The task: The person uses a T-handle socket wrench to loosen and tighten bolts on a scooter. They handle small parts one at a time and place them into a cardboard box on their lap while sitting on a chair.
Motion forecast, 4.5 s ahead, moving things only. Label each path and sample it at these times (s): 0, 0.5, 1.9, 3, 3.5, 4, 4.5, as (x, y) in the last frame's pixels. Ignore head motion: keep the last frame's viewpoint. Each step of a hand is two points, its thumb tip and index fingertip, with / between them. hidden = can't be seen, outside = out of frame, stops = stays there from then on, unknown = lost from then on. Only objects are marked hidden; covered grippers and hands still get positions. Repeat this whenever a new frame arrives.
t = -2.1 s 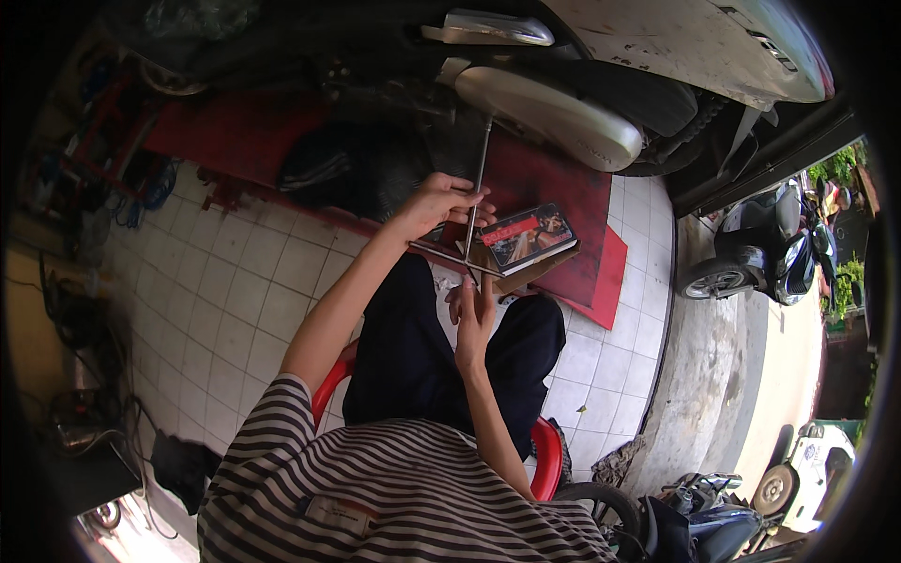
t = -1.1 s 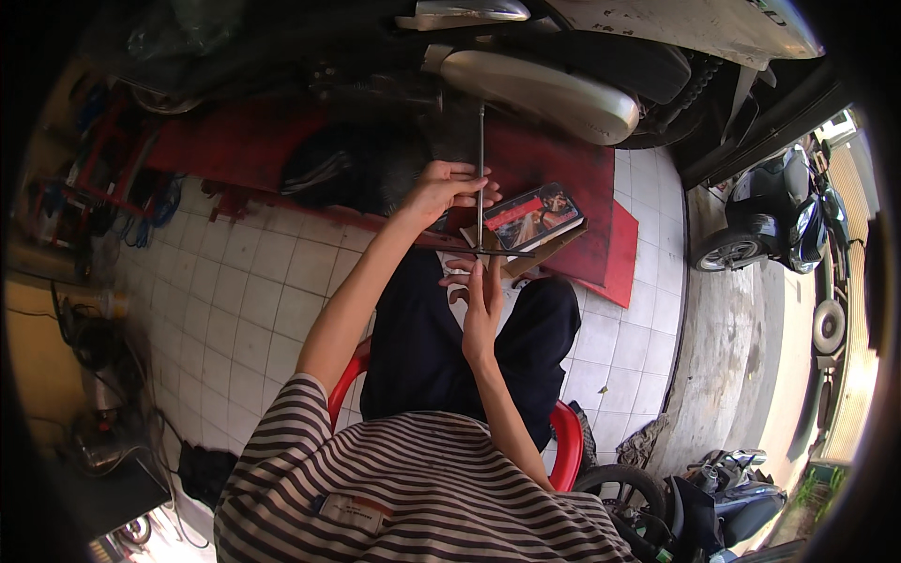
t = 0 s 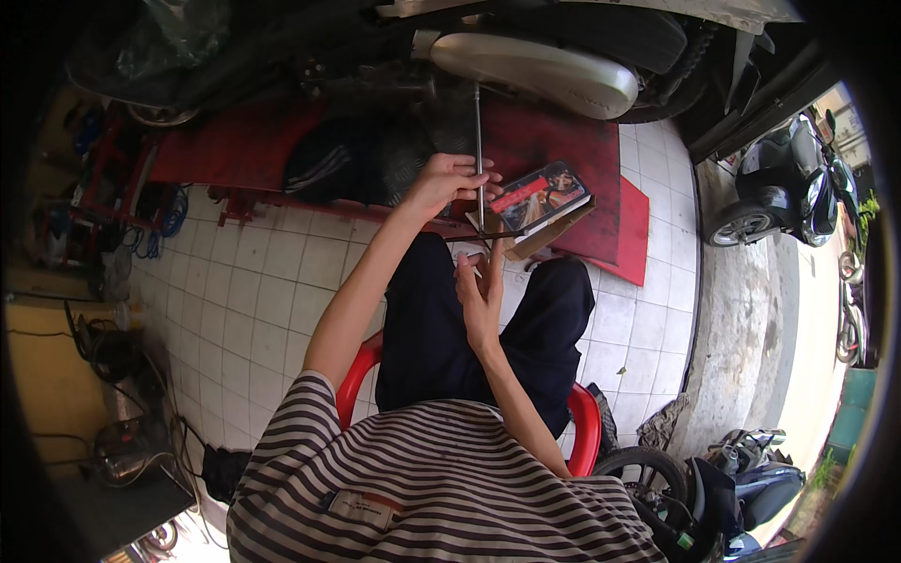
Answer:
T-handle socket wrench: (479, 170) (475, 174) (442, 294) (470, 158) (477, 162) (475, 157) (470, 156)
left hand: (484, 176)/(489, 165) (481, 178)/(487, 168) (444, 303)/(452, 305) (480, 155)/(481, 166) (485, 161)/(489, 168) (485, 157)/(489, 164) (478, 154)/(487, 159)
right hand: (459, 257)/(495, 229) (477, 273)/(469, 259) (485, 81)/(480, 79) (468, 254)/(473, 211) (459, 262)/(467, 229) (463, 257)/(470, 226) (471, 240)/(460, 220)

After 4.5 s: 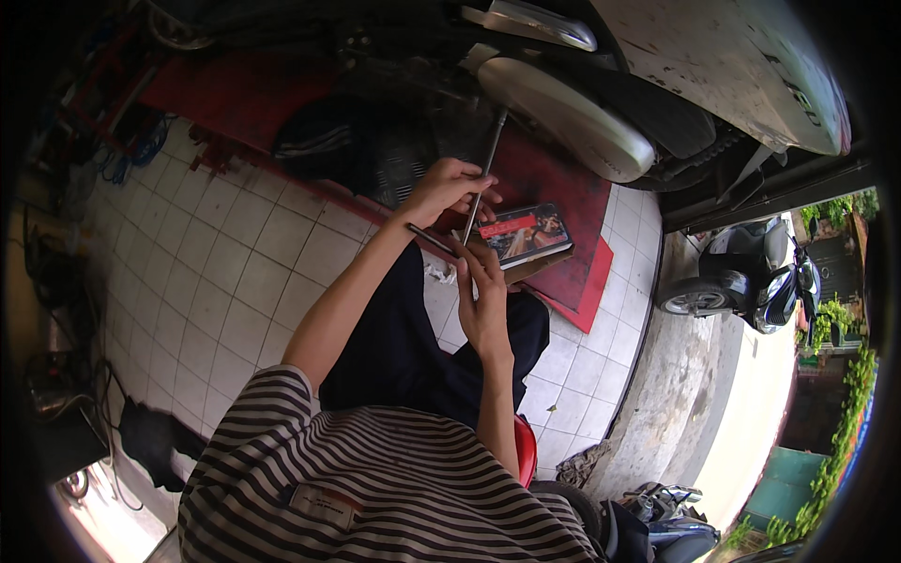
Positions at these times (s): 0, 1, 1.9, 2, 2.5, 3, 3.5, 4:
T-handle socket wrench: (483, 180) (482, 183) (478, 185) (480, 184) (486, 190) (491, 189) (491, 192) (499, 195)
left hand: (491, 180)/(494, 186) (492, 176)/(496, 181) (489, 174)/(495, 180) (489, 174)/(495, 181) (495, 198)/(498, 185) (495, 191)/(501, 189) (497, 185)/(504, 185) (506, 181)/(511, 182)
right hand: (462, 262)/(457, 240) (461, 263)/(457, 233) (494, 275)/(496, 257) (500, 273)/(485, 256) (523, 265)/(512, 252) (487, 281)/(489, 259) (487, 272)/(499, 248) (413, 302)/(411, 271)

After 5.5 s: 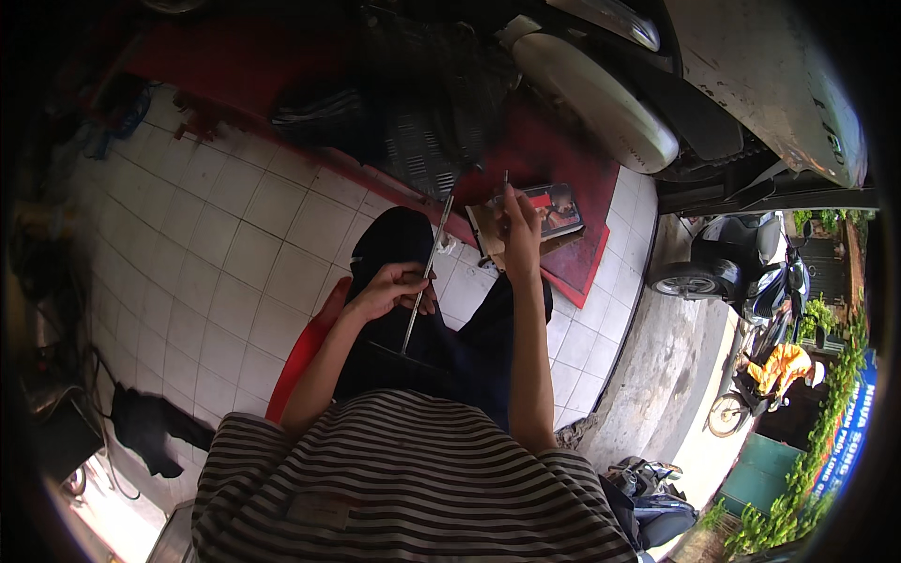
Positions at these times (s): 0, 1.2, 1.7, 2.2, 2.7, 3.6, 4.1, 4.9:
T-handle socket wrench: (425, 279) (519, 277) (585, 243) (598, 224) (602, 223) (611, 235) (607, 232) (602, 230)
left hand: (425, 281)/(434, 280) (523, 286)/(527, 276) (579, 254)/(577, 248) (593, 229)/(590, 228) (599, 227)/(592, 224) (605, 229)/(600, 225) stops
right hand: (513, 189)/(501, 195) (497, 347)/(504, 329) (556, 286)/(553, 280) (575, 261)/(572, 251) (578, 258)/(578, 247) (563, 288)/(588, 268) (598, 305)/(595, 281) (568, 301)/(583, 285)

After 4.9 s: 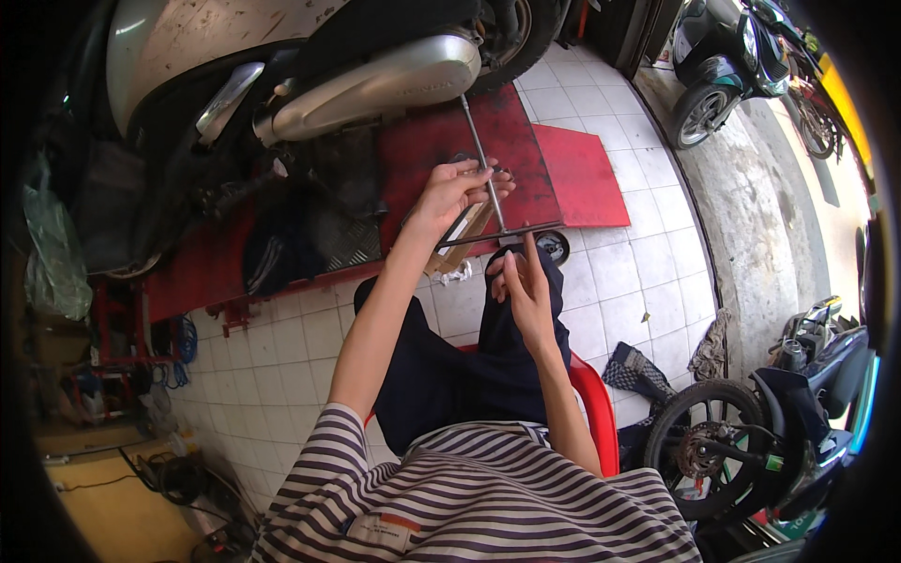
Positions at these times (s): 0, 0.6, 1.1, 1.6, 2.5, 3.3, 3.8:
left hand: (488, 170)/(495, 168) (485, 170)/(493, 167) (496, 191)/(504, 183) (495, 183)/(503, 177) stops
right hand: (502, 260)/(522, 228) (491, 266)/(522, 231) (458, 270)/(479, 220) (492, 264)/(524, 227) (497, 264)/(526, 223) (487, 265)/(525, 237) (485, 263)/(503, 230)

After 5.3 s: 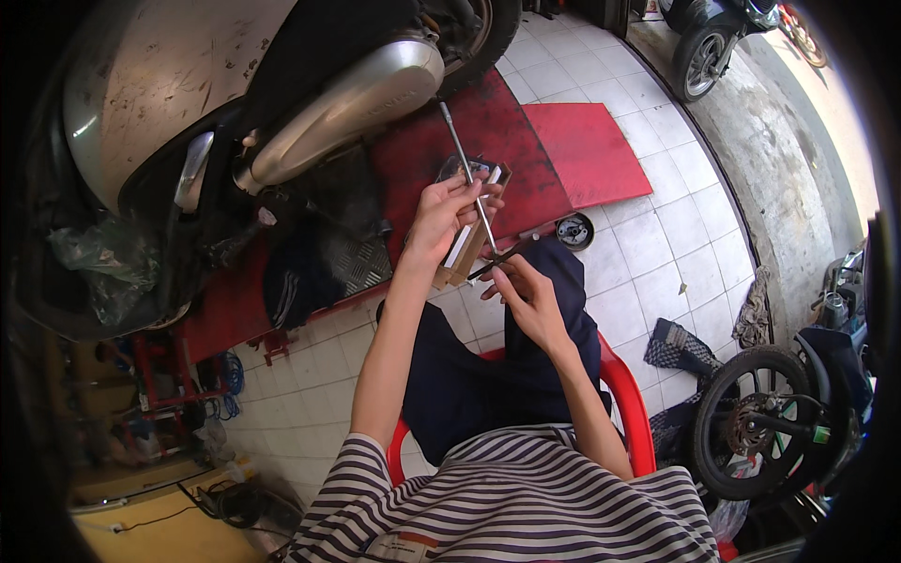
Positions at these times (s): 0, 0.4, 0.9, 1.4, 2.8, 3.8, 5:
T-handle socket wrench: (472, 183) (470, 177) (468, 176) (468, 177) (476, 175) (473, 173) (415, 322)
left hand: (477, 182)/(486, 176) (473, 172)/(482, 167) (470, 172)/(479, 168) (474, 174)/(482, 171) (491, 188)/(498, 178) (487, 188)/(493, 177) (428, 342)/(436, 326)
right hand: (496, 275)/(491, 262) (498, 262)/(487, 246) (500, 259)/(488, 247) (497, 261)/(489, 250) (489, 271)/(498, 241) (479, 289)/(510, 227) (461, 106)/(452, 124)

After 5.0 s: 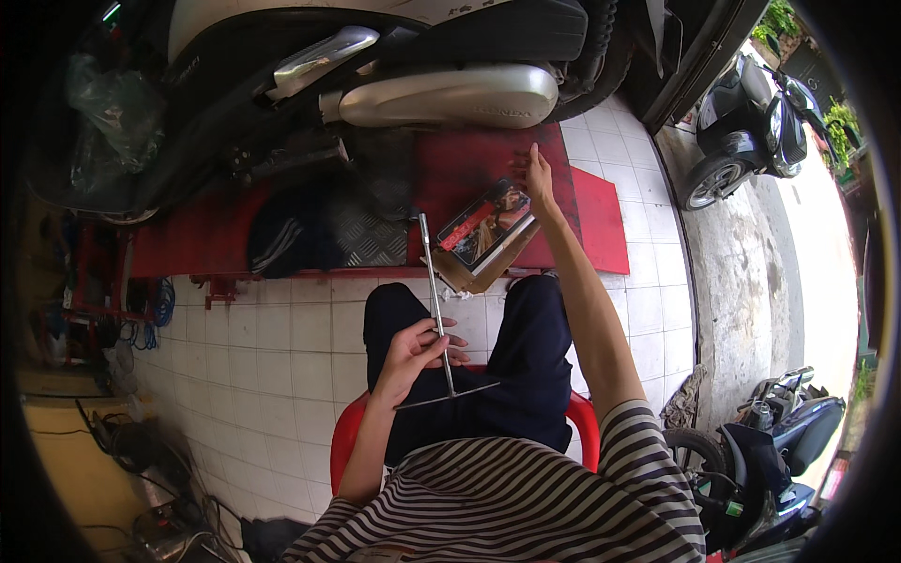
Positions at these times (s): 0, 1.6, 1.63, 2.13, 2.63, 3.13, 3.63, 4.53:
T-handle socket wrench: (438, 315) (409, 328) (409, 327) (418, 322) (441, 282) (521, 317) (517, 316) (515, 290)
left hand: (447, 337)/(455, 325) (422, 342)/(424, 337) (422, 342)/(424, 337) (431, 349)/(433, 337) (415, 337)/(422, 330) (425, 335)/(429, 331) (476, 306)/(467, 276) (447, 314)/(442, 277)
right hand: (535, 142)/(515, 152) (465, 381)/(461, 353) (464, 390)/(458, 359) (446, 372)/(447, 364) (456, 331)/(456, 343) (531, 364)/(518, 369) (531, 368)/(518, 370) (542, 333)/(522, 333)

